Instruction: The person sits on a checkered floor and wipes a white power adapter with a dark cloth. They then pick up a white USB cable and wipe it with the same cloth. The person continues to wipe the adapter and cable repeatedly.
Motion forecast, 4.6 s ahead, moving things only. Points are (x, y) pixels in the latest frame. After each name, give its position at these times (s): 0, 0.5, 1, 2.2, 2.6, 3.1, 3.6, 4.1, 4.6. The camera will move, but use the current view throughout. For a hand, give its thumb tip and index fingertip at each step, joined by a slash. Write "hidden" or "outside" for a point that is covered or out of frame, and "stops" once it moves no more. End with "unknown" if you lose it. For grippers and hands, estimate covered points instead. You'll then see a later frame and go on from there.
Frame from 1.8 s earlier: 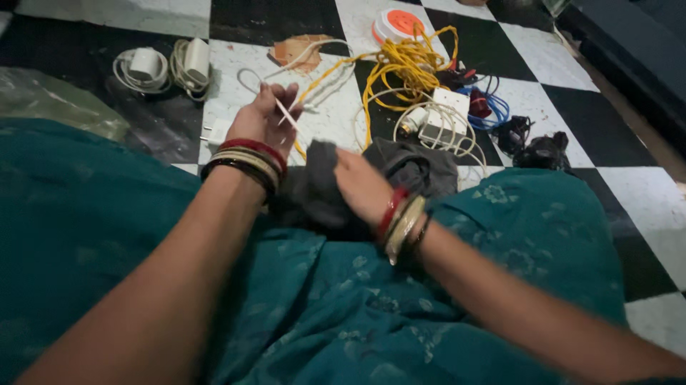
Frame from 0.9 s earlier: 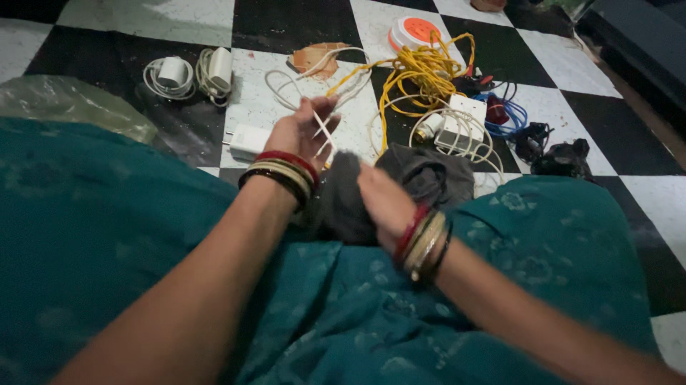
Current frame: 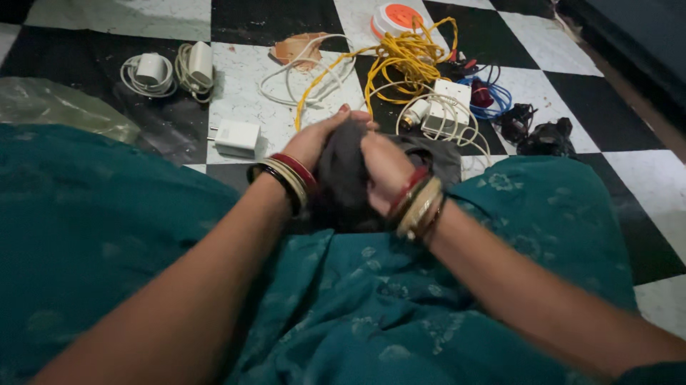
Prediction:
dark gray cloth: (348, 176) (350, 185) (352, 186) (377, 163) (378, 172) (387, 150) (384, 164) (408, 153) (394, 159)
white USB cable: (300, 83) (306, 84) (302, 81) (308, 82) (333, 78) (356, 79) (355, 72) (393, 148) (251, 208)
left hand: (348, 100)/(373, 111) (309, 89)/(328, 88) (298, 78)/(316, 81) (314, 114)/(331, 126) (361, 151)/(356, 150) (383, 135)/(375, 142) (385, 145)/(374, 155) (352, 186)/(347, 189) (398, 151)/(387, 148)
right hand: (350, 134)/(334, 137) (351, 156)/(331, 159) (351, 163)/(331, 161) (415, 137)/(407, 112) (368, 117)/(374, 98) (390, 98)/(372, 108) (383, 119)/(372, 120) (449, 99)/(434, 85) (410, 136)/(397, 130)

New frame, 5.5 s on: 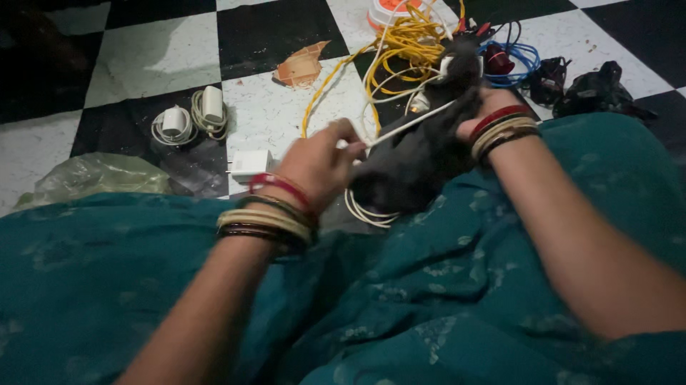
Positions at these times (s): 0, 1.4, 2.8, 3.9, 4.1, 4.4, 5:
dark gray cloth: (420, 152) (381, 170) (412, 142) (381, 167) (389, 160) (377, 167) (408, 161)
white USB cable: (381, 139) (257, 196) (397, 163) (259, 189) (371, 140) (260, 187) (347, 127)
left hand: (359, 150)/(354, 150) (370, 147)/(363, 156) (387, 190)/(384, 188) (369, 157)/(335, 129) (363, 144)/(343, 138) (360, 145)/(353, 159) (336, 147)/(342, 154)
right hand: (467, 59)/(440, 64) (381, 128)/(370, 144) (421, 106)/(401, 104) (381, 121)/(366, 130) (407, 104)/(385, 111) (373, 121)/(366, 129) (440, 83)/(438, 90)

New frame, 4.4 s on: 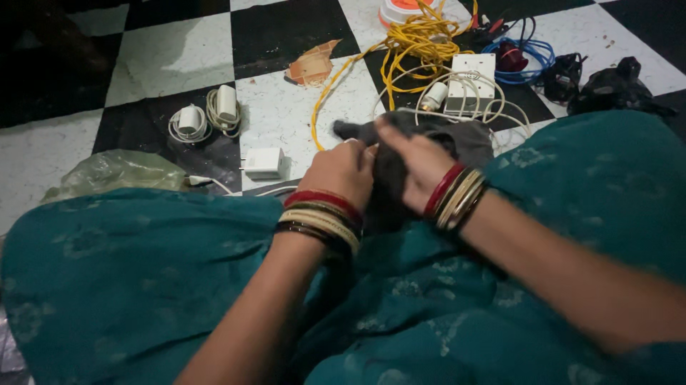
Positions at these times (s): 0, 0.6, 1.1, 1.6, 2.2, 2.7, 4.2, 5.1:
dark gray cloth: (390, 171) (421, 166) (391, 188) (408, 174) (421, 158) (454, 145) (386, 166) (395, 171)
white USB cable: (277, 190) (361, 132) (356, 226) (402, 133) (418, 132) (458, 125) (380, 190) (363, 215)
left hand: (374, 150)/(366, 163) (350, 152)/(356, 159) (351, 145)/(343, 129) (385, 142)/(389, 136) (413, 126)/(412, 124) (471, 133)/(440, 115) (354, 128)/(370, 137) (376, 138)/(378, 134)
right hand: (387, 127)/(379, 134) (453, 89)/(451, 96) (365, 137)/(361, 118) (418, 117)/(414, 99) (440, 114)/(431, 94) (475, 103)/(478, 79) (385, 125)/(354, 113) (405, 121)/(383, 109)

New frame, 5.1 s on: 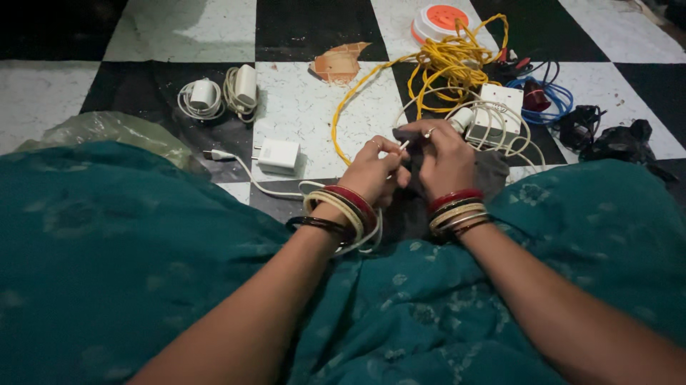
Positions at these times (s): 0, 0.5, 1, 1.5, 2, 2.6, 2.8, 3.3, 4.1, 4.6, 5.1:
dark gray cloth: (412, 192) (405, 192) (412, 188) (418, 183) (418, 194) (433, 176) (422, 191) (414, 191) (414, 189) (417, 191) (418, 193)
left hand: (398, 156)/(401, 152) (380, 144)/(388, 142) (375, 137)/(387, 137) (373, 149)/(379, 148) (383, 168)/(380, 164) (380, 149)/(382, 160) (386, 150)/(392, 161) (387, 145)/(388, 159) (390, 147)/(390, 164) (389, 150)/(392, 162) (405, 162)/(407, 167)
right hand: (431, 146)/(413, 129) (409, 142)/(402, 119) (410, 144)/(415, 138) (415, 136)/(416, 141) (398, 170)/(410, 164) (471, 121)/(467, 120) (421, 143)/(416, 122) (411, 133)/(411, 149) (407, 143)/(415, 145) (433, 135)/(448, 142) (415, 130)/(417, 145)

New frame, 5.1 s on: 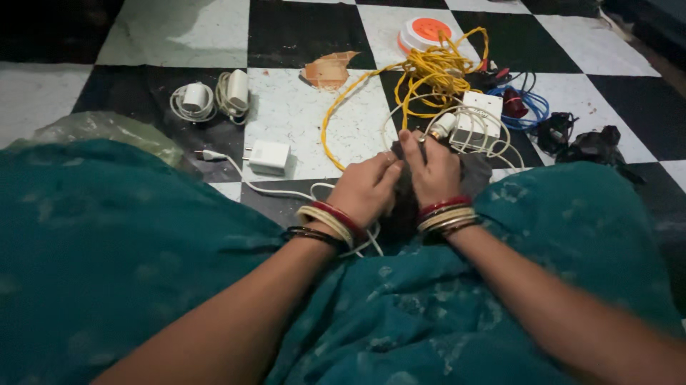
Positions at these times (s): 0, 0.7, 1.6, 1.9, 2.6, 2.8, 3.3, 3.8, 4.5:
dark gray cloth: (407, 198) (416, 190) (430, 186) (419, 188) (418, 194) (460, 182) stops
white USB cable: (370, 237) (374, 229) (374, 234) (371, 233) (370, 213) (379, 208) (369, 218) (369, 218) (430, 211)
left hand: (395, 166)/(397, 171) (387, 155)/(393, 174) (398, 159)/(401, 180) (395, 156)/(399, 176) (353, 122)/(361, 110) (369, 125)/(395, 121) (292, 172)/(290, 171) (291, 174)/(284, 179) (230, 159)/(228, 160)
right hand: (404, 137)/(406, 151) (429, 130)/(421, 135) (450, 121)/(430, 139) (417, 135)/(409, 150) (438, 131)/(450, 107) (386, 153)/(374, 149) (410, 149)/(424, 134) (420, 144)/(453, 111) (315, 210)/(314, 198)

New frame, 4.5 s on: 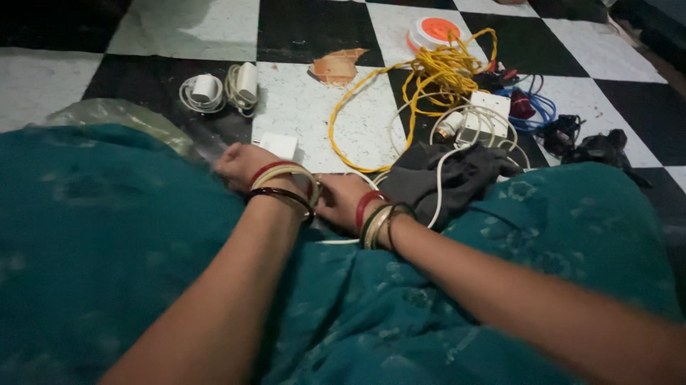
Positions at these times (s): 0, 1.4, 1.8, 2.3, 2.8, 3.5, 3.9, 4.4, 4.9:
white USB cable: (434, 209) (360, 212) (376, 217) (368, 215) (372, 213) (374, 211) (383, 208) (385, 210) (393, 207)
white power adapter: (278, 147) (278, 147) (278, 147) (278, 147) (295, 147) (336, 162) (354, 167) (352, 164) (359, 152)
left hand: (237, 152)/(234, 153) (309, 129)/(319, 118) (381, 172)/(374, 182) (328, 172)/(309, 142) (302, 176)/(307, 156) (337, 124)/(346, 156) (365, 124)/(343, 160) (358, 128)/(336, 154) (350, 119)/(333, 148)
right hand: (320, 204)/(319, 193) (356, 149)/(329, 153) (384, 140)/(367, 133) (354, 165)/(345, 163) (354, 165)/(348, 160) (363, 150)/(357, 145) (367, 153)/(365, 149) (364, 161)/(359, 155) (372, 157)/(367, 149)

